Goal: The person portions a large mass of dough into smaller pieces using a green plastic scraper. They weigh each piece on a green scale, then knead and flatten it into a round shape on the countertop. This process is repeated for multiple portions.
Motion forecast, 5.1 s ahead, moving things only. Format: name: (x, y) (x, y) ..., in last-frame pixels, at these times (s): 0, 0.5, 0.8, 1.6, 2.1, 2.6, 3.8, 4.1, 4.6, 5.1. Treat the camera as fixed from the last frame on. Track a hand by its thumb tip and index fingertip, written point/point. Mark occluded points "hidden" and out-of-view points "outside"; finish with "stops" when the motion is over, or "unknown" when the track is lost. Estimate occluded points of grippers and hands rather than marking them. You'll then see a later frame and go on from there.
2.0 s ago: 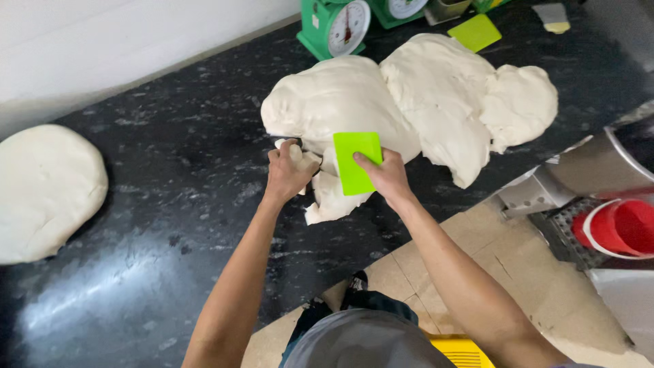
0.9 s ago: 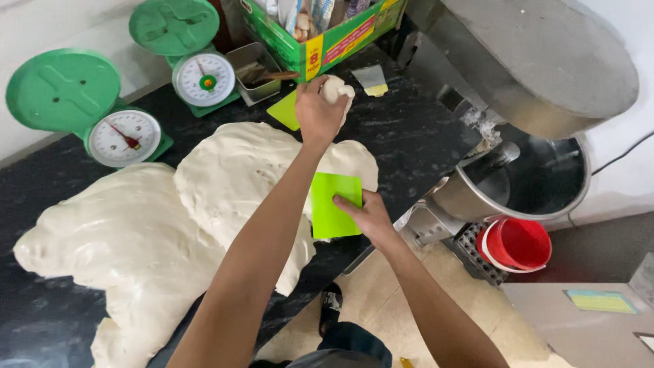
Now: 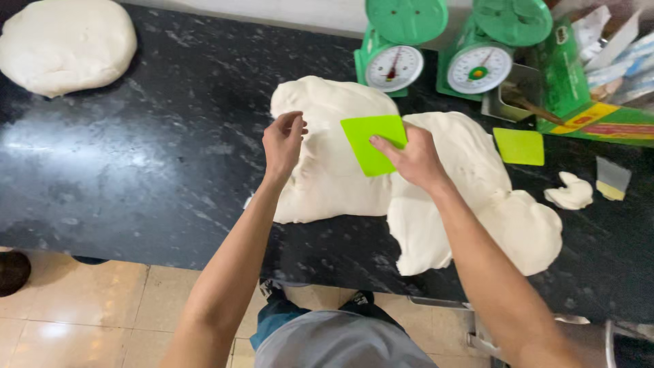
bright green plastic scraper: (375, 143) (290, 112) (299, 123) (338, 114) (285, 139) (367, 118) (305, 160) (315, 147) (287, 201) (284, 161)
large dough portion: (332, 189) (332, 189) (332, 189) (328, 172) (311, 185) (322, 171) (276, 194) (254, 183) (253, 175) (208, 153)
left hand: (300, 120)/(301, 115) (310, 137)/(296, 130) (307, 140)/(300, 147) (338, 141)/(326, 128) (296, 176)/(281, 177) (354, 150)/(352, 135) (274, 151)/(271, 141) (252, 137)/(247, 127) (264, 139)/(267, 147) (185, 96)/(192, 101)
right hand: (373, 141)/(377, 135) (301, 117)/(305, 111) (307, 130)/(309, 124) (349, 126)/(352, 120) (292, 140)/(298, 135) (372, 130)/(373, 126) (299, 170)/(302, 171) (319, 137)/(328, 140) (276, 198)/(285, 189) (291, 150)/(298, 149)

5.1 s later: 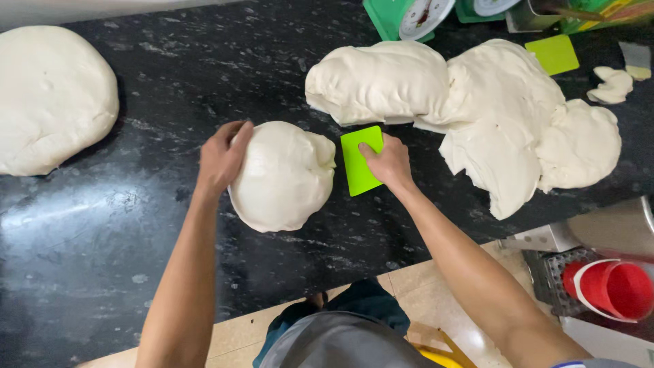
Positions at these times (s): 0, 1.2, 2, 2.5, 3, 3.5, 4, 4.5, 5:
bright green plastic scraper: (363, 159) (384, 163) (384, 163) (384, 163) (384, 163) (384, 163) (386, 157) (622, 82) (653, 86)
large dough portion: (281, 176) (263, 196) (307, 172) outside outside outside stops
left hand: (247, 123)/(241, 124) (247, 144)/(247, 159) (267, 142)/(267, 137) outside outside outside (360, 147)/(344, 135) (537, 108)/(527, 87) (605, 109)/(601, 96)
right hand: (362, 145)/(365, 141) (264, 143)/(275, 160) (320, 130)/(310, 131) outside outside outside (383, 159)/(383, 154) (616, 81)/(615, 75) (646, 88)/outside

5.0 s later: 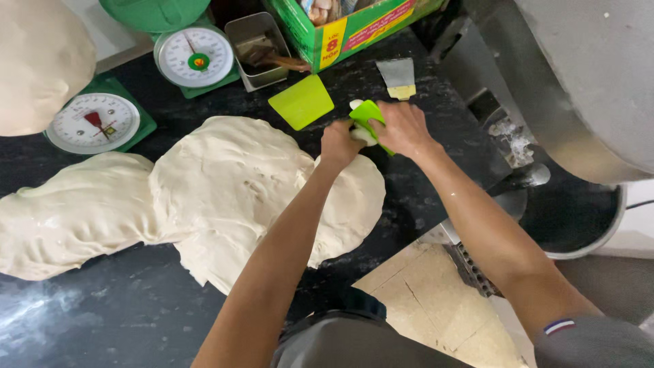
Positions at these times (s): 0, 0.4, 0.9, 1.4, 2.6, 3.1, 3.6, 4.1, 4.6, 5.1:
bright green plastic scraper: (372, 123) (363, 115) (183, 208) (35, 335) (81, 221) stops
large dough portion: (36, 63) (36, 63) (36, 63) (36, 63) (14, 55) outside outside outside outside (15, 363)
small irregular dough piece: (362, 123) (355, 121) (345, 119) stops
tiny dough lump: (362, 135) (340, 134) (103, 240) (40, 335) outside outside outside hidden hidden hidden
left hand: (363, 143)/(358, 129) (345, 139)/(334, 128) (115, 234)/(106, 218) (50, 326)/(45, 318) outside outside outside outside outside outside
right hand: (373, 123)/(382, 115) (356, 105)/(366, 100) (188, 190)/(187, 177) (50, 307)/(61, 286) (93, 52)/(104, 46) outside outside (11, 343)/(26, 280) outside/(8, 319) outside

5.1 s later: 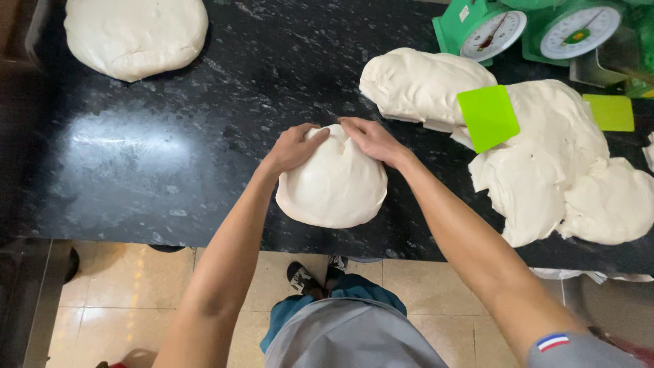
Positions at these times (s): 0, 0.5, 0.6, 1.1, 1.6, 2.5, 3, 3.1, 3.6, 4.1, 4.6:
large dough portion: (331, 178) (328, 180) (330, 177) (323, 177) (269, 153) (248, 179) (244, 176) (248, 176) (235, 165) (240, 170) (231, 169)
left hand: (322, 129)/(318, 130) (285, 115)/(278, 115) (276, 140)/(270, 151) (284, 156)/(299, 162) (230, 132)/(202, 129) (229, 115)/(225, 137) (186, 121)/(193, 117) (198, 120)/(203, 126) (173, 121)/(203, 142) (213, 114)/(210, 140) (153, 143)/(169, 157)
right hand: (342, 124)/(337, 121) (348, 114)/(349, 132) (362, 125)/(361, 123) (340, 124)/(330, 144) (321, 126)/(317, 126) (243, 109)/(256, 130) (301, 136)/(304, 139) (291, 154)/(296, 150) (246, 108)/(251, 131) (212, 107)/(231, 127) (260, 135)/(269, 128)

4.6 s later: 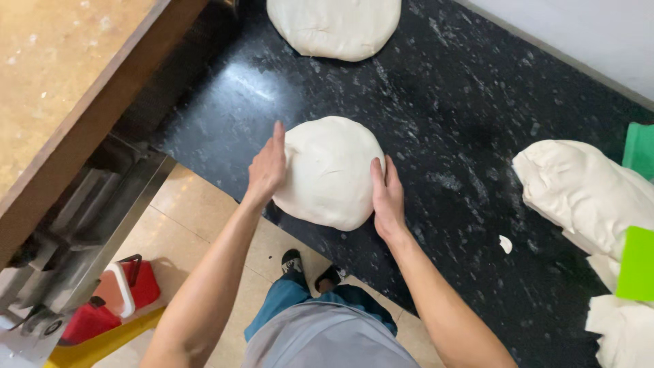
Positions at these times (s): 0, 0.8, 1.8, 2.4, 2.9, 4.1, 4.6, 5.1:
large dough portion: (328, 173) (267, 149) (244, 121) (248, 117) (247, 141) (256, 114) (267, 129) (260, 129)
left hand: (279, 126)/(280, 139) (217, 132)/(200, 123) (192, 37)/(210, 24) (270, 43)/(282, 29) (299, 165)/(296, 122) (244, 140)/(211, 114) (204, 127)/(181, 123) (213, 104)/(221, 122)
right hand: (376, 159)/(380, 151) (304, 100)/(315, 99) (206, 96)/(200, 58) (232, 69)/(236, 29) (259, 145)/(262, 105) (207, 88)/(216, 54) (206, 90)/(200, 71) (182, 95)/(218, 97)

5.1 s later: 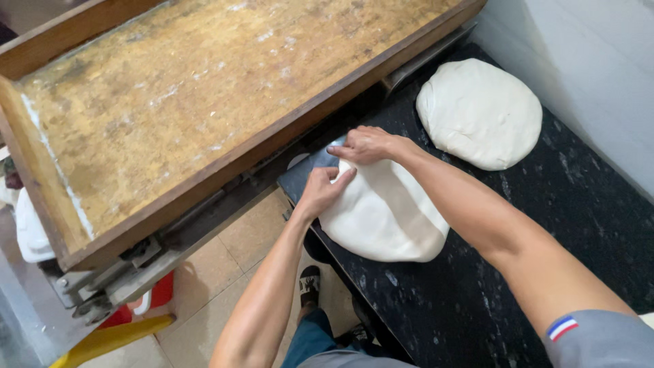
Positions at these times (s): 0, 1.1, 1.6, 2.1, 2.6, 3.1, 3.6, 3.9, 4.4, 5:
large dough portion: (383, 204) (386, 198) (389, 208) (387, 205) (385, 191) (379, 201) (377, 195) (374, 188) (383, 176) (378, 192)
left hand: (357, 172)/(352, 186) (339, 132)/(325, 126) (368, 167)/(359, 169) (351, 155)/(343, 171) (351, 139)/(342, 139) (344, 138)/(339, 135) (385, 156)/(375, 130) (368, 120)/(359, 111) (367, 135)/(359, 114) (379, 226)/(373, 189)
right hand: (330, 152)/(353, 160) (375, 138)/(381, 127) (354, 143)/(375, 158) (339, 146)/(368, 157) (364, 125)/(360, 120) (374, 132)/(374, 117) (377, 153)/(390, 127) (372, 136)/(381, 111) (364, 125)/(373, 102) (375, 195)/(382, 163)

